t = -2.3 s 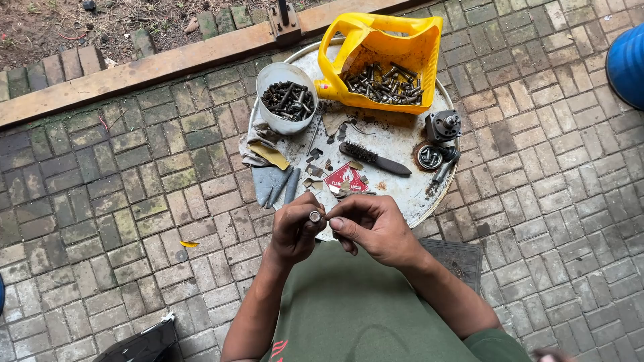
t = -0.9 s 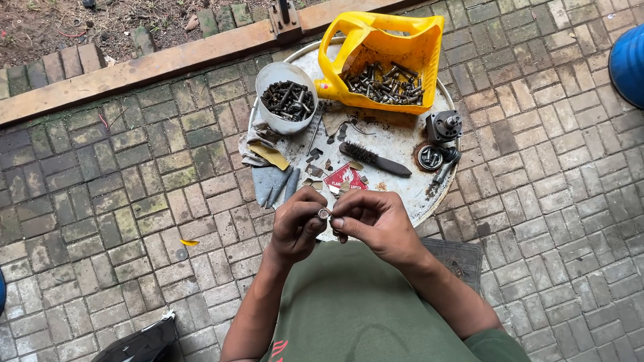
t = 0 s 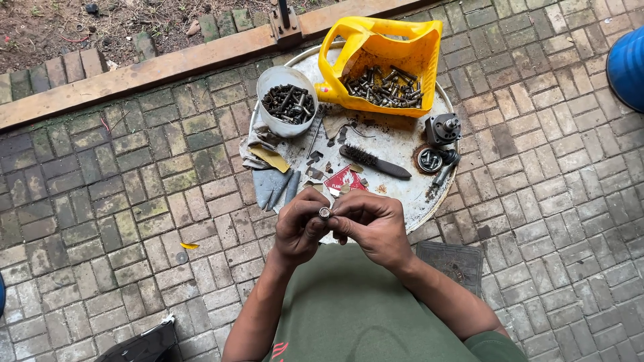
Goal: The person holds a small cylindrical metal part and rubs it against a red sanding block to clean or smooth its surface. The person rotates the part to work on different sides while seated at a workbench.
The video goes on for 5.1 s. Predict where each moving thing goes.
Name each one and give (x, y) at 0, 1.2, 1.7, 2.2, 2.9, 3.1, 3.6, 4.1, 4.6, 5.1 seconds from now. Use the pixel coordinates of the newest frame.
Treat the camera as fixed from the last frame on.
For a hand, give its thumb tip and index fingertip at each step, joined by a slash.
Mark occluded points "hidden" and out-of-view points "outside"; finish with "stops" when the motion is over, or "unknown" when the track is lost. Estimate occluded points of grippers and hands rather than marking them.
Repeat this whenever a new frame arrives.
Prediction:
metal bolt: (324, 213) (327, 211) (332, 210) (330, 209) (332, 198) (334, 193) (326, 200) (357, 209) (376, 202) (379, 180)
dark sandpaper piece: hidden hidden hidden hidden hidden hidden (346, 198) (367, 211) (387, 196) hidden
left hand: (317, 219)/(328, 213) (322, 215)/(329, 209) (326, 217)/(332, 211) (324, 214)/(332, 209) (327, 204)/(333, 201) (329, 201)/(337, 199) (324, 207)/(335, 203) (353, 216)/(364, 209) (372, 213)/(380, 203) (366, 187)/(381, 180)
right hand: (327, 219)/(333, 218) (333, 215)/(332, 210) (332, 219)/(330, 215) (332, 214)/(328, 219) (332, 200)/(330, 222) (337, 196)/(333, 217) (352, 208)/(345, 211) (374, 212)/(371, 211) (377, 206)/(376, 204) (390, 186)/(390, 177)

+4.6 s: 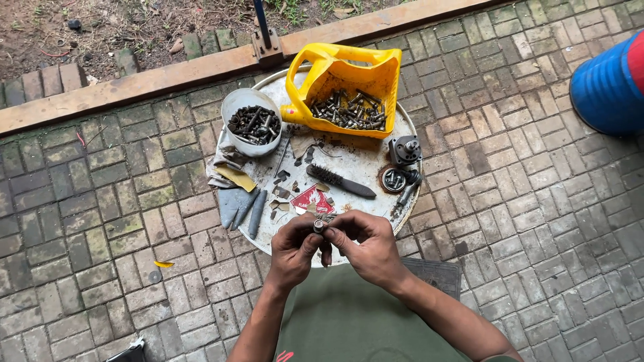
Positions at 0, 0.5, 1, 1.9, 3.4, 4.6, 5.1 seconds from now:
metal bolt: (319, 225) (326, 203) (337, 201) (348, 193) (348, 195) (341, 194) (336, 189)
left hand: (317, 236)/(325, 226) (314, 210)/(330, 203) (323, 205)/(340, 198) (337, 194)/(357, 191) (336, 197)/(356, 193) (327, 196)/(347, 191) (326, 195)/(341, 185)
right hand: (318, 230)/(319, 228) (335, 210)/(337, 200) (336, 208)/(336, 200) (341, 206)/(346, 202) (339, 209)/(349, 207) (339, 213)/(348, 202) (335, 206)/(337, 194)

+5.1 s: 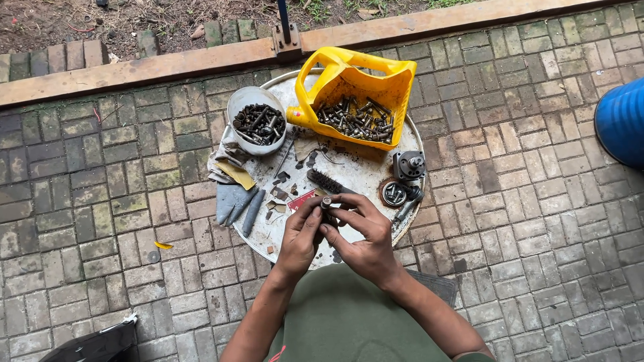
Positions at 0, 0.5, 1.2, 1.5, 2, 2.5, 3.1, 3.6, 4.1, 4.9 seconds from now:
metal bolt: (326, 203) (332, 202) (298, 207) (270, 215) (264, 232) (238, 251) (206, 260) (218, 262) (233, 257) (230, 254)
dirty gray rag: (324, 225) (326, 223) (315, 225) (315, 225) (312, 217) (294, 259) (245, 256) (247, 256) (254, 254) (255, 272)
dark sandpaper piece: hidden hidden hidden hidden (306, 209) (296, 246) (245, 248) (247, 244) (252, 241) (249, 258)
left hand: (316, 208)/(334, 199) (320, 214)/(337, 202) (294, 205)/(305, 198) (258, 215)/(269, 208) (261, 237)/(265, 221) (261, 246)/(258, 240) (212, 257)/(224, 246) (225, 254)/(234, 246) (233, 242)/(241, 238) (230, 256)/(233, 245)
right hand: (322, 222)/(326, 210) (330, 216)/(336, 218) (334, 203)/(340, 207) (336, 216)/(339, 200) (311, 223)/(314, 220) (296, 258)/(301, 253) (251, 259)/(254, 242) (252, 259)/(254, 244) (254, 254)/(255, 237) (256, 269)/(257, 257)

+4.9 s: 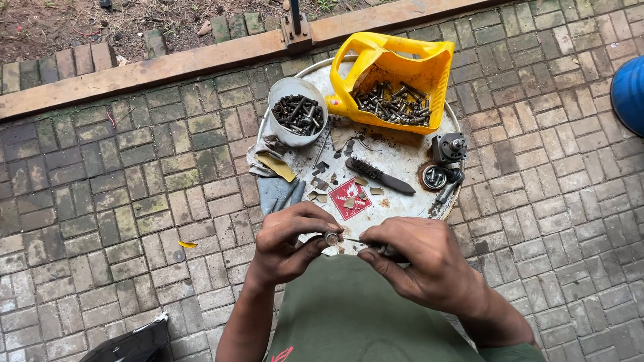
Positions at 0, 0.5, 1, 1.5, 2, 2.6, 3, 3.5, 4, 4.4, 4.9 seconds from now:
metal bolt: (331, 238) (335, 250) (344, 254) (347, 253) (347, 254) (334, 234) (315, 201) (308, 203) (316, 204) (319, 203) (325, 202)
dirty gray rag: (387, 250) (402, 256) (403, 253) (403, 255) (405, 260) (405, 222) (381, 225) (362, 227) stops
dark sandpaper piece: (354, 240) (356, 244) (359, 243) (361, 248) (361, 250) (367, 212) hidden hidden hidden hidden hidden
left hand: (332, 240)/(333, 229) (334, 250)/(336, 237) (340, 251)/(344, 245) (344, 251)/(348, 241) (344, 251)/(346, 241) (332, 239)/(336, 232) (314, 205)/(316, 204) (315, 209)/(312, 205) (321, 211)/(319, 207) (324, 210)/(322, 205) (332, 207)/(333, 201)
right hand: (363, 251)/(363, 239) (372, 251)/(368, 245) (373, 237)/(356, 238) (374, 248)/(362, 241) (374, 248)/(363, 243) (375, 214)/(368, 203) (350, 216)/(352, 212) (357, 173)/(355, 167) (359, 183)/(360, 178) (371, 182)/(361, 176) (365, 191)/(360, 184)

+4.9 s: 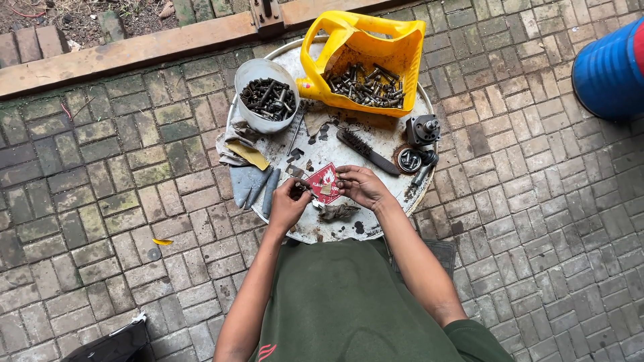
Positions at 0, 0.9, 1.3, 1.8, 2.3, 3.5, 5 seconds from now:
metal bolt: (300, 189) (299, 191) (300, 191) (299, 192) (302, 191) (324, 195) (329, 191)
small square sandpaper scrap: hidden hidden (342, 177) (340, 183) (330, 188) hidden (332, 185)
left hand: (308, 193)/(308, 187) (308, 191)/(304, 187) (308, 193)/(304, 189) (308, 194)/(305, 190) (309, 193)/(306, 189) (323, 200)/(324, 193) (330, 197)/(328, 198)
right hand: (340, 176)/(336, 169) (354, 178)/(354, 176) (346, 179)/(347, 186) (341, 188)/(342, 178) (336, 181)/(335, 180) (325, 194)/(326, 189) (333, 193)/(331, 191)

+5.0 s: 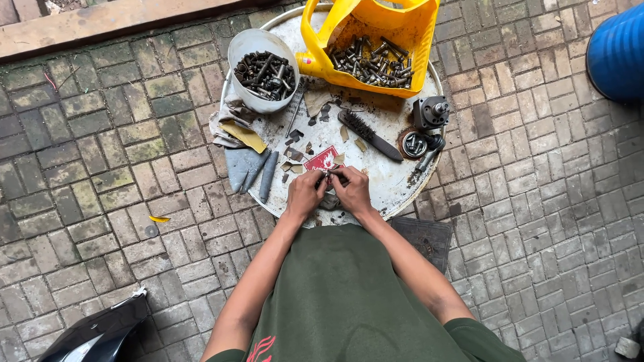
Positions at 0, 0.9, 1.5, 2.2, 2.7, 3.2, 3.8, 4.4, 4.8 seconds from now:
right hand: (333, 176)/(331, 173) (328, 166)/(331, 169) stops

